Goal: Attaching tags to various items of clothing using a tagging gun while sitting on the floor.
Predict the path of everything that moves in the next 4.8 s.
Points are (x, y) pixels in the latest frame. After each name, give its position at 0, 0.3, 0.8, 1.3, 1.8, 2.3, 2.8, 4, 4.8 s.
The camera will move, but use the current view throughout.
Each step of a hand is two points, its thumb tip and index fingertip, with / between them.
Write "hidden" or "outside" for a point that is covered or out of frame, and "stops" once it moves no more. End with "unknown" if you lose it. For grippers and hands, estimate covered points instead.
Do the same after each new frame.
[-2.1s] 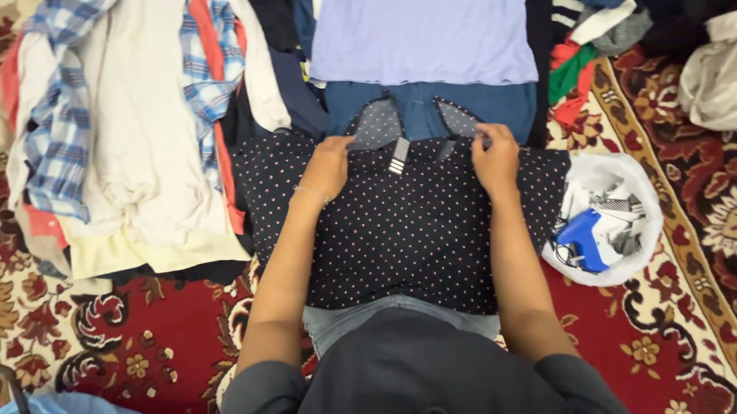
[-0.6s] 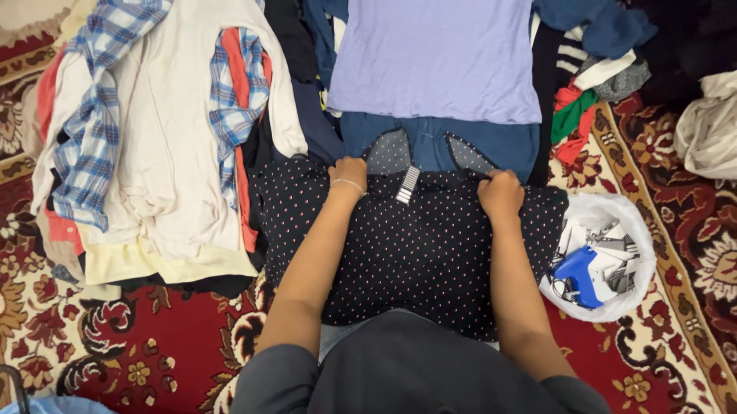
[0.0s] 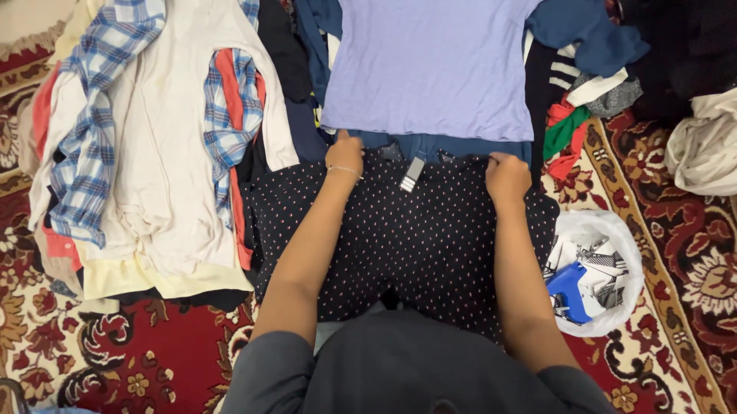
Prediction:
navy polka-dot shirt: (409, 239) (409, 216) (417, 174) (429, 135) (458, 56) (462, 34) (455, 50) (416, 70) (420, 78)
left hand: (359, 152)/(357, 150) (357, 114)/(353, 115) (381, 79)/(379, 56) (398, 17)/outside outside outside outside (326, 120)/(305, 96) (404, 193)/(402, 195)
right hand: (495, 162)/(492, 155) (497, 134)/(495, 130) (468, 104)/(504, 81) (487, 39)/(526, 10) outside outside outside (482, 142)/(501, 129) (428, 177)/(429, 176)

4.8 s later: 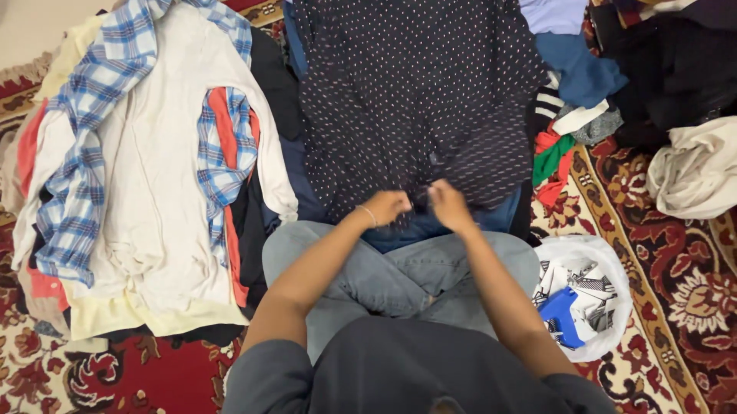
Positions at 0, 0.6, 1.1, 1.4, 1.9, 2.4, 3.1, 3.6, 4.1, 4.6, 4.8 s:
navy polka-dot shirt: (417, 86) (409, 101) (414, 101) (415, 103) (414, 113) (434, 93) stops
blue plaid shirt: (86, 121) (86, 121) (86, 121) (86, 121) (86, 121) (86, 121) (86, 121) (86, 121) (72, 156) (48, 94) (15, 130)
left hand: (408, 206)/(406, 209) (321, 137)/(308, 120) (298, 118)/(299, 122) (319, 135)/(300, 112) (369, 184)/(367, 163) (368, 182)/(365, 168) (206, 181)/(181, 167) (171, 173)/(145, 160) (156, 131)/(121, 114) (111, 94)/(92, 82) (73, 71)/(57, 63)
right hand: (432, 189)/(432, 187) (499, 156)/(506, 147) (537, 149)/(538, 152) (528, 167)/(542, 165) (434, 182)/(445, 159) (416, 182)/(431, 153) (256, 177)/(242, 156) (207, 179)/(194, 151) stops

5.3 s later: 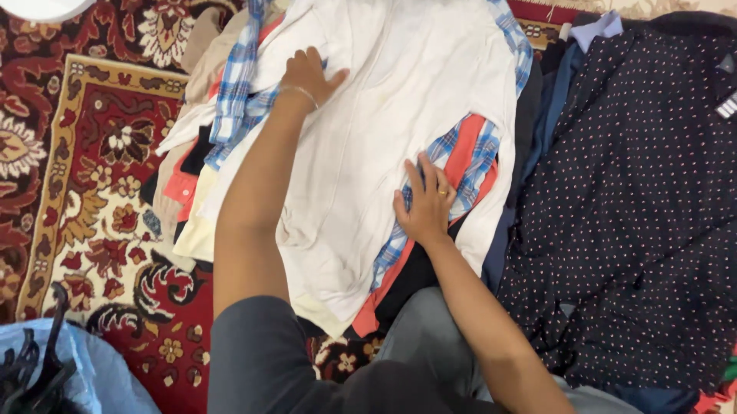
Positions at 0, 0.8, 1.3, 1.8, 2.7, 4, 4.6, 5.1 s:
white long-sleeved shirt: (368, 132) (385, 190) (415, 192) (414, 201) (508, 240) (550, 295) (535, 335) (504, 373)
left hand: (345, 71)/(314, 57) (315, 140)/(313, 139) (354, 214)/(344, 207) (392, 242)/(347, 215) (531, 248)/(509, 231) (468, 279)/(457, 272) (433, 330)/(425, 317) outside/(372, 399)
right hand: (398, 193)/(408, 161) (490, 190)/(482, 190) (493, 226)/(490, 225) (520, 235)/(515, 227) (731, 292)/(708, 273) (633, 408)/(630, 406) outside outside

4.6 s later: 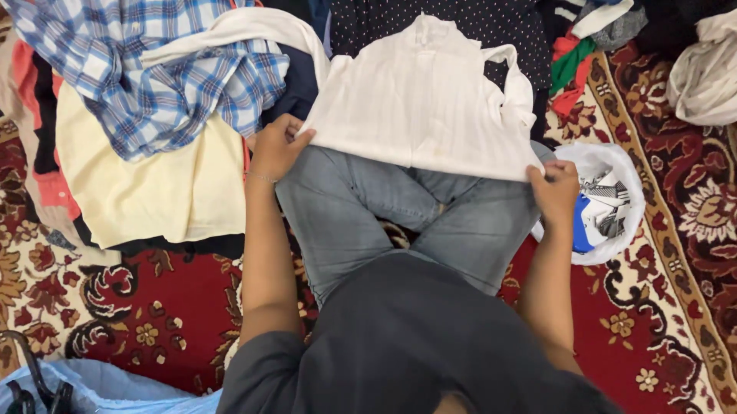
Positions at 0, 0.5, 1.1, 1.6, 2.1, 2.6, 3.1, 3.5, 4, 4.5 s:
navy polka-dot shirt: (478, 23) (478, 23) (478, 23) outside outside outside outside outside outside outside
white long-sleeved shirt: (420, 115) (416, 163) (410, 175) stops
left hand: (311, 137)/(303, 133) (297, 217)/(292, 213) (300, 213)/(300, 209) (334, 55)/(333, 45) (329, 52)/(319, 49) (294, 39)/(299, 30) (303, 31)/(288, 12) (297, 25)/(292, 16) (289, 29)/(282, 18) (341, 86)/(321, 79)
right hand: (532, 169)/(536, 173) (521, 234)/(525, 245) (526, 236)/(523, 242) (523, 92)/(523, 87) (522, 81)/(540, 77) (549, 87)/(548, 90) (524, 78)/(528, 80) (549, 75)/(549, 80) (581, 86)/(575, 89) (476, 82)/(495, 65)

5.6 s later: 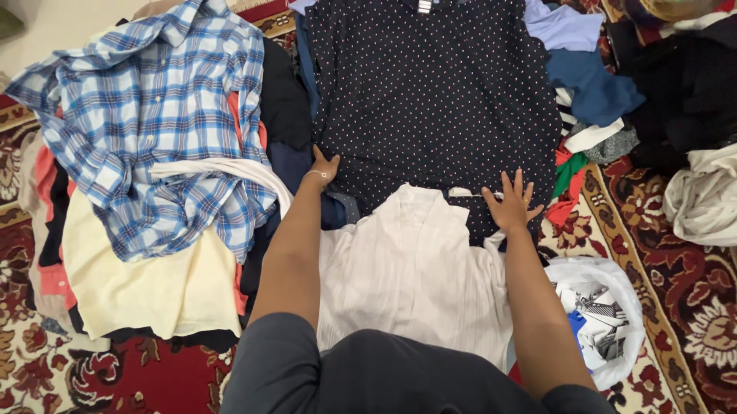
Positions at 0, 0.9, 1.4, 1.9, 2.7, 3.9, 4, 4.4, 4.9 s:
navy polka-dot shirt: (432, 109) (456, 127) stops
blue tagging gun: (577, 328) (577, 328) (577, 328) (597, 318) (595, 325) (632, 343) (640, 344) (635, 341) (623, 329)
left hand: (335, 154)/(315, 145) (391, 188)/(384, 169) (499, 232)/(499, 214) (593, 298)/(598, 287) (569, 317)/(571, 302) (591, 298)/(603, 290) (591, 300)/(600, 285) (597, 297)/(597, 286) (598, 293)/(602, 284)
right hand: (483, 188)/(503, 173) (514, 195)/(531, 178) (556, 236)/(581, 218) (592, 325)/(616, 314) (578, 341)/(609, 325) (603, 334)/(609, 332) (607, 337)/(609, 327) (605, 334)/(608, 325) (591, 318)/(606, 313)

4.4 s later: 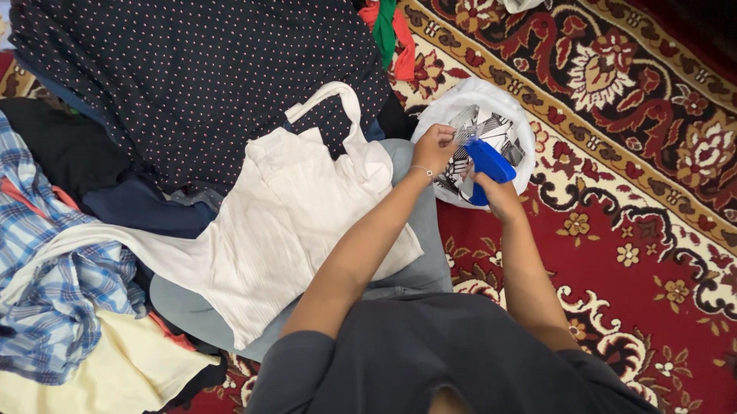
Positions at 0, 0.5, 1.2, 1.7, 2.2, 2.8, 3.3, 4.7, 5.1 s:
white long-sleeved shirt: (297, 222) (297, 222) (297, 222) (297, 222) (306, 231) (296, 257) (282, 255) stops
blue tagging gun: (488, 164) (477, 161) (355, 154) (303, 173) (303, 178) (306, 192) (296, 187) (283, 193) (280, 194)
black-and-white paper tag: (461, 137) (446, 150) (331, 158) (287, 178) (288, 187) (288, 203) (279, 198) (269, 204) (266, 204)
left hand: (457, 143)/(453, 132) (448, 141)/(448, 131) (326, 151)/(325, 138) (274, 176)/(287, 174) (270, 174)/(275, 179) (267, 175)/(259, 174) (265, 172)/(265, 164) (251, 167)/(183, 158) (264, 162)/(259, 156)
right hand: (469, 174)/(469, 164) (453, 168)/(466, 153) (348, 173)/(349, 157) (292, 188)/(296, 177) (285, 195)/(301, 176) (287, 215)/(296, 195) (281, 207)/(286, 188) (266, 214)/(278, 194) (263, 217)/(273, 195)

